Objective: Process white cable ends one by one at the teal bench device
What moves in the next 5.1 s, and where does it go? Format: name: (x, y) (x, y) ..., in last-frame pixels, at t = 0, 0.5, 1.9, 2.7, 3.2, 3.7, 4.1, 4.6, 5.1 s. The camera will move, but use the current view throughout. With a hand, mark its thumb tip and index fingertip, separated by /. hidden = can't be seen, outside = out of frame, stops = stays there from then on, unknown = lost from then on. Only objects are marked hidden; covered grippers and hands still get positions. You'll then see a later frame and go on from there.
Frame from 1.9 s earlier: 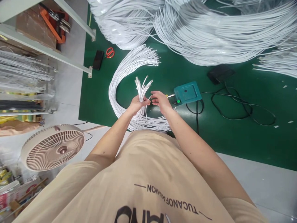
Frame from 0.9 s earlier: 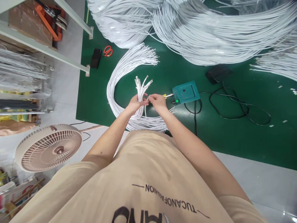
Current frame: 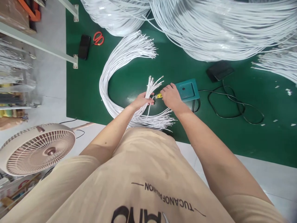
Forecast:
bundle of white cables: (149, 91) (150, 91) (149, 91) (151, 92) (148, 90) (144, 88) (144, 92) (135, 91) (136, 93)
left hand: (155, 101)/(153, 94) (155, 100)/(154, 94) (153, 100)/(153, 94) (155, 100)/(154, 96) (152, 99)/(152, 93) (150, 97)/(149, 93) (150, 104)/(148, 97) (144, 97)/(140, 97) (145, 100)/(144, 99)
right hand: (160, 94)/(159, 95) (159, 95)/(156, 96) (162, 95)/(160, 95) (160, 94)/(160, 95) (169, 88)/(169, 79) (149, 115)/(148, 118) (149, 94)/(149, 96) (143, 99)/(146, 102) (144, 97)/(146, 97)

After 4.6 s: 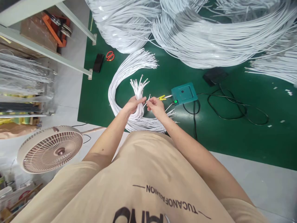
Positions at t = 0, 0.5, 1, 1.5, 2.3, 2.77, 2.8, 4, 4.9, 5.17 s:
bundle of white cables: (139, 94) (140, 95) (141, 97) (141, 96) (142, 96) (141, 95) (141, 95) (144, 95) (152, 96) (153, 96)
left hand: (147, 98)/(143, 100) (148, 101)/(147, 101) (150, 102)/(148, 100) (150, 101)/(147, 100) (150, 102)/(149, 101) (149, 100)/(148, 99) (149, 101)/(148, 99) (151, 101)/(150, 98) (157, 103)/(157, 97) (158, 104)/(157, 99)
right hand: (146, 101)/(148, 103) (147, 98)/(149, 99) (147, 97)/(150, 97) (155, 89)/(156, 92) (151, 94)/(150, 93) (150, 96)/(151, 95) (150, 96)/(152, 95) (154, 97)/(153, 101) (163, 97)/(161, 99) (163, 97)/(162, 99)

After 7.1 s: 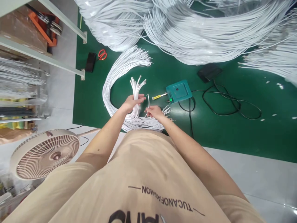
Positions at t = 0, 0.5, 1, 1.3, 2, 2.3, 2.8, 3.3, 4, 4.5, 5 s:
bundle of white cables: (136, 93) (138, 94) (137, 95) (138, 96) (139, 97) (139, 96) (143, 94) (147, 94) (148, 95) (141, 92) (139, 94)
left hand: (146, 99)/(144, 96) (146, 100)/(145, 97) (146, 101)/(144, 99) (147, 102)/(142, 100) (146, 104)/(147, 97) (146, 104)/(147, 97) (149, 101)/(149, 96) (152, 101)/(151, 97) (152, 102)/(152, 98) (148, 100)/(148, 96) (146, 102)/(146, 98)
right hand: (146, 109)/(145, 113) (147, 97)/(147, 98) (146, 97)/(148, 99) (146, 98)/(145, 94) (147, 101)/(149, 102) (145, 98)/(145, 100) (155, 96)/(154, 94) (160, 96)/(158, 97) (165, 91)/(166, 82) (143, 110)/(142, 112) (147, 111)/(146, 114)

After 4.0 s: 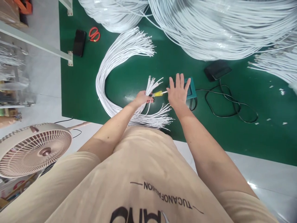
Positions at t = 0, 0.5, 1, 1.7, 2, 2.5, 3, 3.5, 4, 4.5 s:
bundle of white cables: (148, 90) (142, 87) (140, 90) (135, 91) (134, 90) (134, 90) (134, 90) (134, 91) (136, 90) (145, 88)
left hand: (152, 99)/(152, 94) (149, 97)/(149, 92) (147, 99)/(146, 94) (146, 99)/(139, 96) (145, 99)/(137, 97) (144, 100)/(138, 98) (144, 99)/(137, 98) (144, 100)/(144, 91) (145, 100)/(145, 94) (150, 97)/(150, 91)
right hand: (168, 88)/(170, 78) (143, 108)/(141, 109) (146, 108)/(146, 111) (141, 101)/(142, 104) (142, 94)/(143, 96) (141, 93)/(144, 95) (143, 94)/(142, 90) (143, 96)/(145, 97) (145, 96)/(144, 99) (161, 92)/(158, 93)

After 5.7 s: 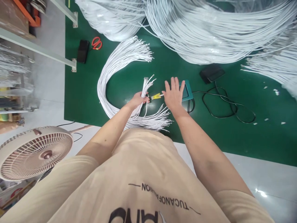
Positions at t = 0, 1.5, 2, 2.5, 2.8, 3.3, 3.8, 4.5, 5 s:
bundle of white cables: (145, 90) (109, 103) (119, 104) (124, 105) (120, 100) (119, 99) (126, 96) (145, 91) (150, 93)
left hand: (151, 99)/(149, 94) (118, 113)/(123, 107) (129, 116)/(129, 104) (135, 114)/(132, 104) (130, 111)/(130, 98) (129, 108)/(132, 99) (135, 106)/(136, 97) (151, 99)/(149, 94) (154, 101)/(152, 96)
right hand: (162, 91)/(164, 83) (125, 111)/(126, 112) (134, 105)/(135, 105) (131, 111)/(132, 110) (128, 107)/(127, 102) (129, 102)/(132, 104) (136, 99)/(136, 102) (162, 95)/(159, 95) (161, 95)/(159, 94)

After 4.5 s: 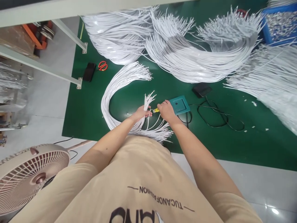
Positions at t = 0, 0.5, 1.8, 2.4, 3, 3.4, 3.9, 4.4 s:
bundle of white cables: (146, 105) (150, 107) (137, 108) (129, 109) (131, 114) (131, 115) (131, 115) (133, 113)
left hand: (152, 112)/(150, 108) (155, 114)/(153, 110) (145, 116)/(145, 113) (139, 115)/(135, 113) (142, 123)/(135, 119) (142, 123)/(134, 120) (141, 123)/(142, 113) (143, 122)/(143, 114)

